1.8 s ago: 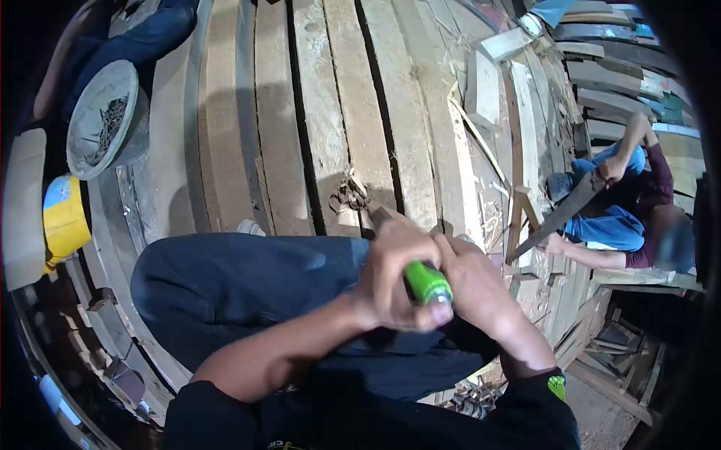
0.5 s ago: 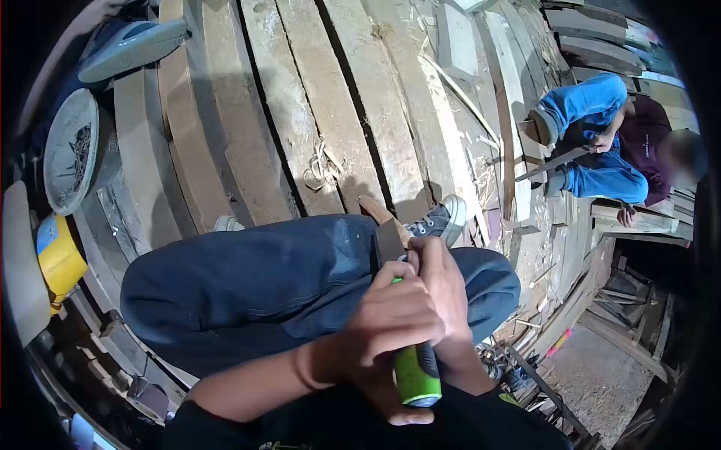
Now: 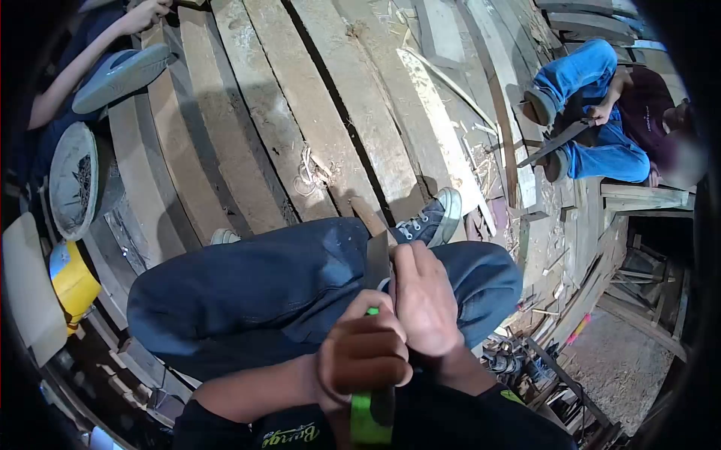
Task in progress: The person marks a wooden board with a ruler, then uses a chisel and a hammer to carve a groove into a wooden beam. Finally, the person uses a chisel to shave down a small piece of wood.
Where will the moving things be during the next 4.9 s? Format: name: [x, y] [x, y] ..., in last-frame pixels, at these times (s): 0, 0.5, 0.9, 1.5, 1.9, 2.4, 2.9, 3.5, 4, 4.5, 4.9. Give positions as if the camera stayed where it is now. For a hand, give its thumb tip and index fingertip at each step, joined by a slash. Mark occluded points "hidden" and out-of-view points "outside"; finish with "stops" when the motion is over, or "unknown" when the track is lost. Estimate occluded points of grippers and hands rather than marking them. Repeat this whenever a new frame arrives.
green-handled chisel: [373, 354] [371, 341] [357, 350] [365, 331] [366, 328] [371, 335] [381, 338] [361, 295] [373, 304] [372, 294] [369, 252]
small wooden stick: [381, 233] [381, 239] [385, 235] [383, 237] [387, 237] [385, 240] [389, 239] [386, 238] [388, 239] [386, 237] [389, 246]
left hand: [402, 392]/[395, 361] [405, 379]/[390, 349] [364, 416]/[383, 383] [401, 363]/[390, 352] [409, 366]/[395, 347] [407, 409]/[398, 365] [419, 382]/[403, 349] [388, 377]/[384, 308] [393, 378]/[382, 302] [392, 351]/[385, 282] [392, 319]/[381, 261]

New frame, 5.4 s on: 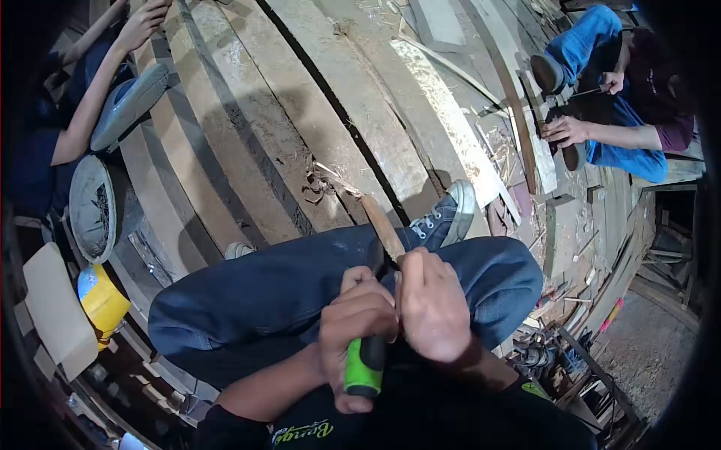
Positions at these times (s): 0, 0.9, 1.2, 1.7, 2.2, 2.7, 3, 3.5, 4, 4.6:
green-handled chisel: [365, 330] [372, 344] [371, 337] [374, 327] [372, 311] [366, 276] [349, 265] [365, 324] [370, 312] [368, 314]
left hand: [375, 421]/[388, 335] [409, 370]/[393, 362] [406, 366]/[388, 351] [403, 398]/[387, 339] [389, 390]/[386, 312] [385, 348]/[381, 280] [348, 323]/[365, 265] [399, 352]/[381, 345] [376, 414]/[383, 331] [377, 394]/[381, 316]
right hand: [403, 278]/[406, 272] [401, 282]/[404, 270] [396, 280]/[404, 272] [389, 285]/[403, 272] [390, 286]/[403, 272] [397, 277]/[401, 271] [399, 277]/[401, 266] [398, 283]/[397, 271] stops

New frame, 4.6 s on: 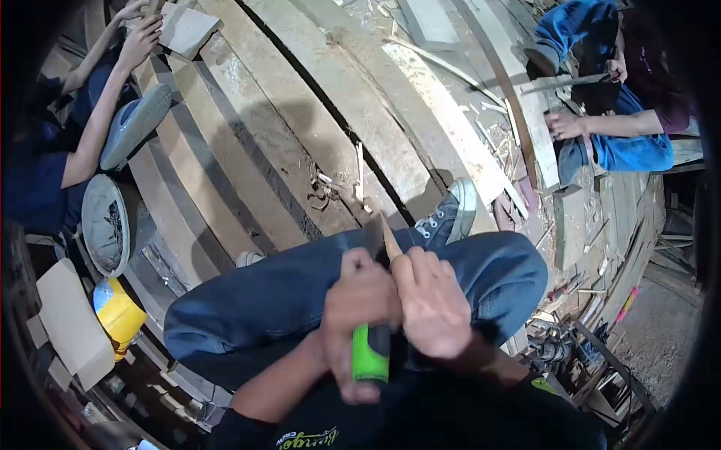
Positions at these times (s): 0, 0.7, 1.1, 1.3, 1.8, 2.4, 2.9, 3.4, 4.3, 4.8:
green-handled chisel: [370, 313] [367, 267] [350, 276] [351, 312] [367, 346] [365, 340] [376, 334] [373, 315] [366, 291] [360, 287]
left hand: [378, 389]/[383, 314] [387, 334]/[381, 278] [363, 324]/[368, 278] [362, 351]/[366, 327] [377, 440]/[388, 366] [399, 375]/[381, 364] [391, 409]/[395, 332] [387, 385]/[388, 309] [380, 375]/[381, 301] [374, 351]/[373, 286]

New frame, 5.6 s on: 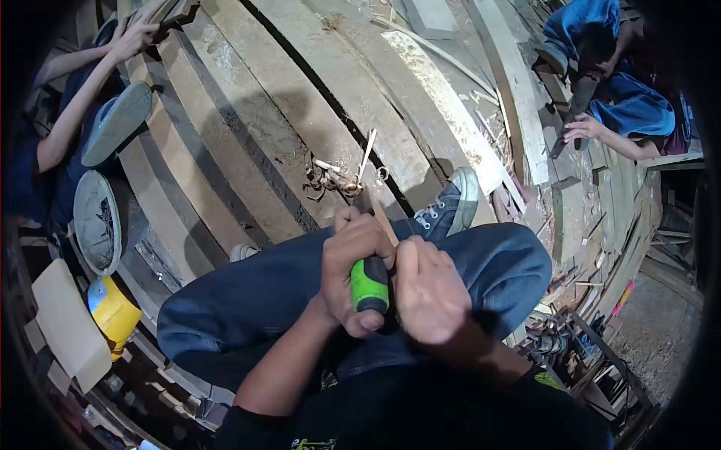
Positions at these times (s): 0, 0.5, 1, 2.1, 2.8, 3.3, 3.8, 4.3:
green-handled chisel: [367, 265] [357, 250] [352, 307] [371, 297] [299, 207] [242, 152] [273, 171] [282, 187]
small wooden stick: [388, 229] [386, 230] [387, 226] [391, 232] [388, 235] [378, 109] [363, 137] [408, 148]
left hand: [379, 339]/[377, 272] [379, 315]/[374, 257] [382, 367]/[377, 311] [378, 345]/[384, 273] [231, 196]/[295, 177] [269, 162]/[250, 144] [292, 190]/[273, 172] [295, 206]/[278, 188]
right hand: [401, 273]/[402, 261] [397, 271]/[400, 264] [398, 266]/[406, 259] [399, 266]/[403, 255] [410, 250]/[419, 233] [391, 67]/[399, 75] [354, 146]/[359, 127] [354, 164]/[341, 145]

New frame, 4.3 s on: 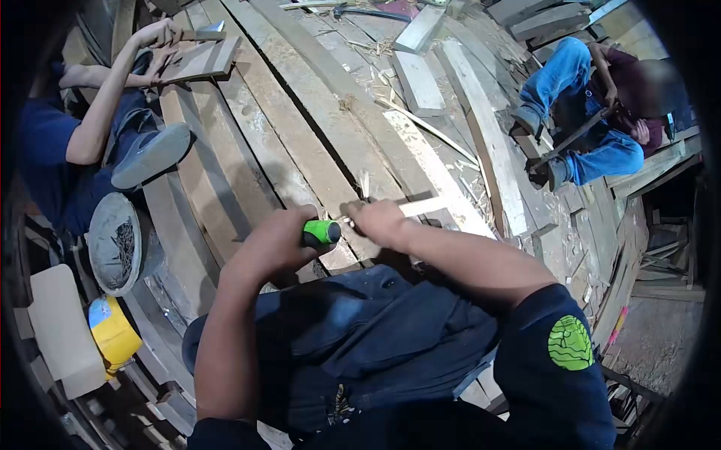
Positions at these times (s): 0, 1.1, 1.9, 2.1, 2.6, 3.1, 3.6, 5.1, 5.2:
green-handled chisel: [315, 233] [319, 239] [267, 184] [255, 184] [274, 189] [233, 194] [240, 193] [251, 188] [249, 189]
small wooden stick: [406, 210] [363, 153] [349, 192] [351, 191] [400, 142] [368, 193] [370, 194] [375, 192] [376, 190]
left hand: [325, 248]/[311, 234] [317, 253]/[313, 235] [308, 182]/[300, 181] [297, 179]/[292, 178] [309, 185]/[301, 187] [244, 169]/[254, 182] [272, 170]/[270, 187] [287, 168]/[280, 190] [287, 169]/[281, 190]
right hand: [362, 223]/[352, 208] [360, 171]/[361, 150] [350, 204]/[334, 185] [372, 204]/[355, 180] [467, 108]/[455, 112] [379, 196]/[374, 178] [393, 196]/[370, 178] [378, 192]/[391, 174] [383, 189]/[394, 174]

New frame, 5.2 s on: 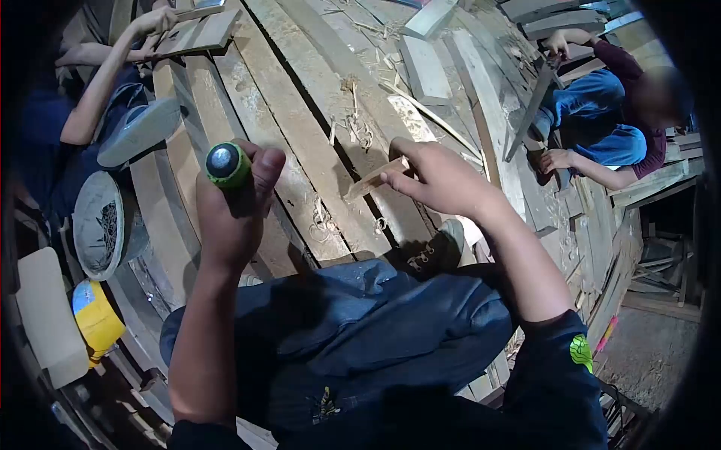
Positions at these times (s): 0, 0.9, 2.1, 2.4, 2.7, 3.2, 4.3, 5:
green-handled chisel: [231, 169] [245, 173] [233, 234] [218, 235] [214, 231] [229, 232] [242, 230] [228, 241]
small wooden stick: [377, 178] [380, 214] [386, 224] [355, 188] [367, 235] [367, 220] [414, 133] [360, 245]
left hand: [277, 147]/[268, 172] [195, 154]/[269, 164] [253, 206]/[252, 211] [211, 199]/[215, 206] [213, 196]/[213, 206] [237, 203]/[236, 210] [261, 200]/[256, 213] [199, 241]/[239, 220]
right hand: [385, 177]/[398, 161] [402, 232]/[404, 210] [410, 282]/[397, 253] [353, 202]/[358, 188] [310, 223]/[303, 200] [328, 210]/[308, 186] [396, 109]/[378, 82] [381, 270]/[381, 249]

